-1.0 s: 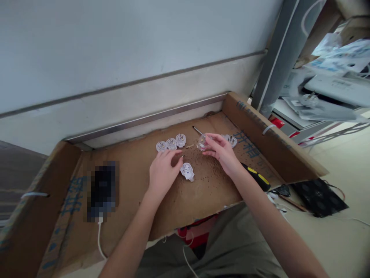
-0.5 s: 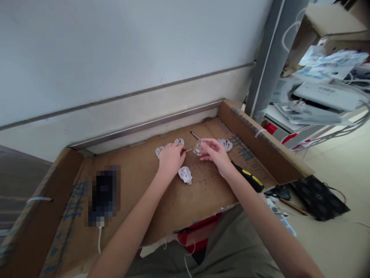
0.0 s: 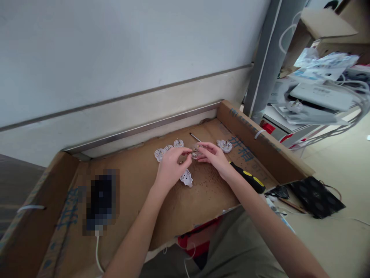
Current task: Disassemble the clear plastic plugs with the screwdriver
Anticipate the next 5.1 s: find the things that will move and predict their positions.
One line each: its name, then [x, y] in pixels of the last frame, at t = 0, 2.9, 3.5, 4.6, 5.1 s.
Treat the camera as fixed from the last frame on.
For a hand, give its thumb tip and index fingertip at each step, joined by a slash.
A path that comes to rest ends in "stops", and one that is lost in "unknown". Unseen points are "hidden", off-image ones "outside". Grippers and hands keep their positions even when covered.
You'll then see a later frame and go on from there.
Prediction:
left hand: [190, 156]/[192, 153] [101, 184]/[89, 177] [190, 153]/[187, 146] unknown
right hand: [197, 148]/[197, 145] [197, 149]/[193, 144] [195, 156]/[189, 148] [201, 147]/[199, 148] [201, 148]/[200, 149]

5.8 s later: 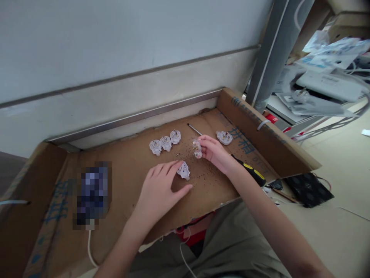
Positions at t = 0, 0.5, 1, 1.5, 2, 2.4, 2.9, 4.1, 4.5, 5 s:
clear plastic plug cover: [197, 149] [197, 149] [197, 149] [195, 150] [190, 154] [189, 152] [190, 151] [189, 149] [185, 151] [188, 145]
white plastic plug base: [183, 171] [183, 171] [183, 171] [183, 171] [186, 158] [186, 153] [186, 152] [188, 149] [183, 150] [186, 144]
right hand: [197, 142]/[198, 143] [196, 142]/[198, 143] [195, 142]/[198, 144] [194, 143]/[196, 145] [191, 152]/[191, 150] [192, 150]/[191, 149] [192, 148]/[191, 147] [189, 147]/[190, 144] [188, 149]/[188, 147] [191, 142]/[190, 143]

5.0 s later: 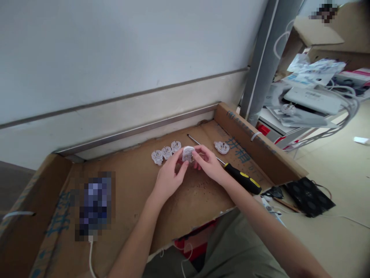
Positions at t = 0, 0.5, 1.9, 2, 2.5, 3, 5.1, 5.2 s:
clear plastic plug cover: [189, 155] [189, 155] [185, 167] [185, 174] [189, 188] stops
white plastic plug base: [187, 154] [187, 155] [185, 168] [185, 175] [189, 189] stops
black and yellow screwdriver: [225, 165] [225, 165] [225, 165] [225, 165] [226, 166] [256, 164] hidden hidden
left hand: [188, 162]/[186, 150] [188, 161]/[189, 155] [128, 186]/[120, 172] [159, 179]/[156, 168] [183, 181]/[186, 179] [193, 192]/[193, 181] [191, 174]/[190, 171] [191, 174]/[191, 171]
right hand: [192, 152]/[190, 153] [192, 154]/[190, 151] [187, 163]/[183, 160] [186, 168]/[183, 166] [228, 183]/[229, 167] [348, 138]/[334, 134] unknown

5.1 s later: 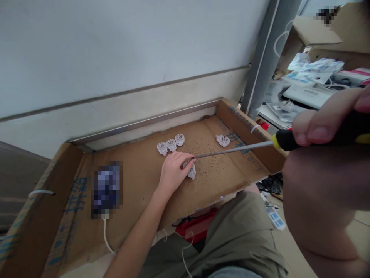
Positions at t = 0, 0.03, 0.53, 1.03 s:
left hand: [194, 161]/[193, 159] [194, 161]/[193, 159] [196, 163]/[196, 161] [191, 171]/[189, 163]

